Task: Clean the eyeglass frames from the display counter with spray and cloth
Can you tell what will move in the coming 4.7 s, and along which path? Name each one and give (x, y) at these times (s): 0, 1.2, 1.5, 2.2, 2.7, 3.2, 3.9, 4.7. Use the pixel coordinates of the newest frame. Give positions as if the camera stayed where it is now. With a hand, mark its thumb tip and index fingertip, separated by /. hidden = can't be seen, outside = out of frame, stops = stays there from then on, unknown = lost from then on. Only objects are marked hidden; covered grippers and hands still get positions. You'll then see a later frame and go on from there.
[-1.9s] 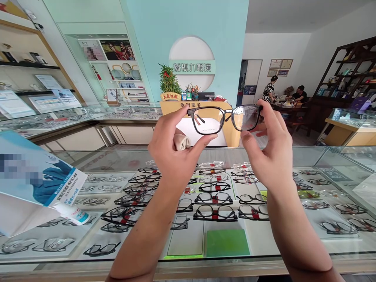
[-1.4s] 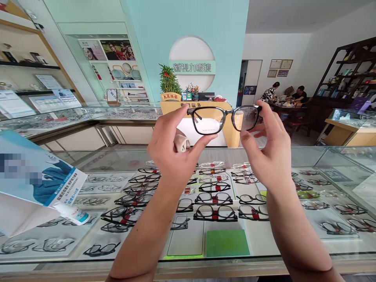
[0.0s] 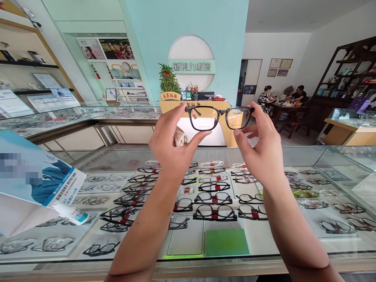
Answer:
left hand: (208, 130)/(187, 105) (208, 130)/(186, 104) (206, 129)/(186, 103) (208, 129)/(180, 101) (208, 132)/(177, 104) (209, 131)/(182, 102) (211, 134)/(182, 105) (213, 133)/(187, 104)
right hand: (236, 131)/(246, 100) (235, 132)/(247, 98) (235, 133)/(249, 95) (231, 133)/(247, 94) (255, 118)/(244, 101) (257, 115)/(247, 107) (259, 114)/(245, 104) (261, 114)/(242, 108)

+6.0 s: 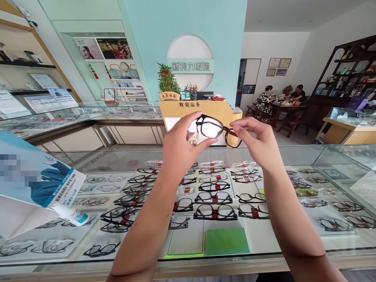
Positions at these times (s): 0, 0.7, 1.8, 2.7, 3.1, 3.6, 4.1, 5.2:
black-framed eyeglasses: (222, 130) (224, 134) (226, 138) (253, 147) (256, 174) (254, 177) stops
thin round eyeglasses with red temples: (211, 170) (211, 170) (211, 170) hidden hidden hidden hidden (251, 170)
beige cleaning cloth: (193, 139) (193, 141) (192, 141) (236, 153) (253, 167) (252, 178) (252, 175) (248, 165)
left hand: (216, 140)/(203, 114) (223, 147)/(205, 116) (221, 151)/(204, 118) (260, 150)/(248, 152) (253, 176)/(252, 175) (251, 185)/(249, 184) (249, 181)/(249, 183) (249, 171)/(247, 172)
right hand: (233, 127)/(230, 129) (229, 133)/(226, 136) (226, 139)/(225, 144) (263, 157)/(258, 159) (278, 154)/(285, 159) (271, 159)/(277, 163) stops

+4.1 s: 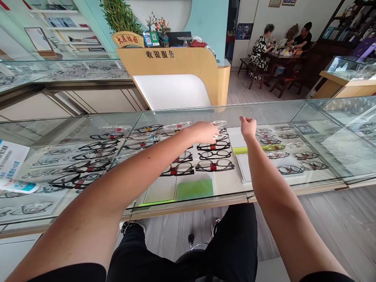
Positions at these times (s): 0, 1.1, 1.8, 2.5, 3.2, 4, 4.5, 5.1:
thin round eyeglasses with red temples: hidden (214, 131) (152, 118) (160, 123) (161, 121) (167, 123) (167, 118) (163, 118)
beige cleaning cloth: (215, 136) (209, 125) (122, 127) (129, 131) (133, 131) (139, 133) (137, 132) (131, 132)
left hand: (211, 142)/(211, 144) (211, 131)/(209, 134) (148, 121)/(150, 123) (154, 126)/(159, 128) (156, 126)/(161, 125) (163, 131)/(166, 131) (162, 129)/(164, 129) (156, 125)/(158, 126)

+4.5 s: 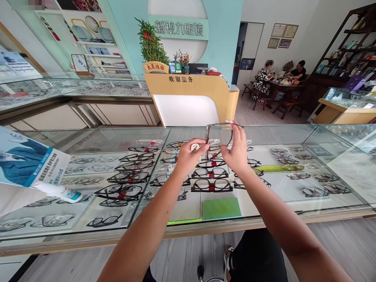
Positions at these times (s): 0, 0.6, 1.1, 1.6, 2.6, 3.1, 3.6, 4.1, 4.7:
thin round eyeglasses with red temples: (211, 135) (208, 135) (218, 136) (221, 134) (221, 133) (223, 134) (227, 129) (218, 139) (206, 152)
beige cleaning cloth: (194, 146) (191, 146) (197, 155) (195, 157) (190, 169) stops
small white spray bottle: (62, 193) (62, 193) (62, 193) (62, 193) (62, 193) (57, 192) (122, 150) (183, 151) (190, 154)
left hand: (211, 144)/(207, 144) (207, 141)/(204, 141) (208, 143)/(206, 139) (199, 147)/(196, 138) unknown
right hand: (225, 145)/(228, 122) (211, 151)/(209, 140) (208, 147)/(209, 144) (212, 145)/(212, 142) (217, 141)/(213, 143) (219, 141)/(214, 142) (222, 135)/(217, 135) (212, 141)/(208, 147) (201, 155)/(195, 164)

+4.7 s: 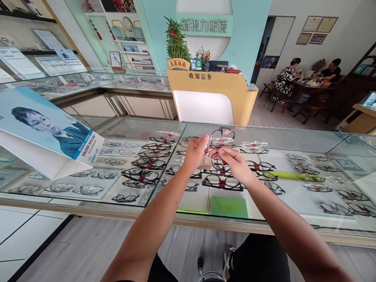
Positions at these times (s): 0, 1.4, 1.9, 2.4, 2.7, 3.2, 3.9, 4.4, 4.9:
thin round eyeglasses with red temples: (222, 147) (236, 136) (237, 136) (238, 135) (238, 134) (238, 135) (236, 134) (223, 143) (228, 141)
beige cleaning cloth: (206, 162) (206, 162) (206, 162) (206, 162) (206, 162) (205, 161) (213, 138) (214, 141) (214, 146)
small white spray bottle: (205, 147) (122, 132) (95, 159) (98, 159) stops
left hand: (210, 132)/(206, 152) (139, 135)/(126, 132) (116, 158)/(96, 160) unknown
right hand: (217, 150)/(209, 158) (237, 133)/(227, 138) (238, 133)/(228, 137) (239, 132)/(228, 136) (239, 132)/(228, 135) (238, 131)/(226, 136) (236, 132)/(224, 138) (225, 143)/(213, 149) (229, 139)/(220, 146)

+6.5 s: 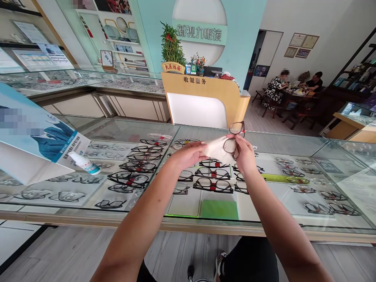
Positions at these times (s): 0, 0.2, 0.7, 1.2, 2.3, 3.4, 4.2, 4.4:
thin round eyeglasses with red temples: (234, 137) (230, 139) (213, 147) (214, 148) (213, 151) (212, 154) (214, 152) (214, 152)
beige cleaning cloth: (218, 150) (212, 149) (204, 144) (208, 143) (211, 144) (206, 146) (208, 147) (209, 149)
left hand: (208, 145)/(206, 146) (203, 138)/(205, 141) (203, 139)/(204, 139) (206, 138)/(207, 145) (214, 148)/(213, 150) (215, 143)/(213, 144) (207, 141)/(209, 147) (209, 146)/(208, 149)
right hand: (235, 134)/(227, 139) (231, 135)/(223, 141) (214, 150)/(208, 158) (212, 151)/(207, 160) (212, 152)/(208, 163) (209, 157)/(204, 169) (213, 152)/(210, 163) (214, 152)/(211, 162)

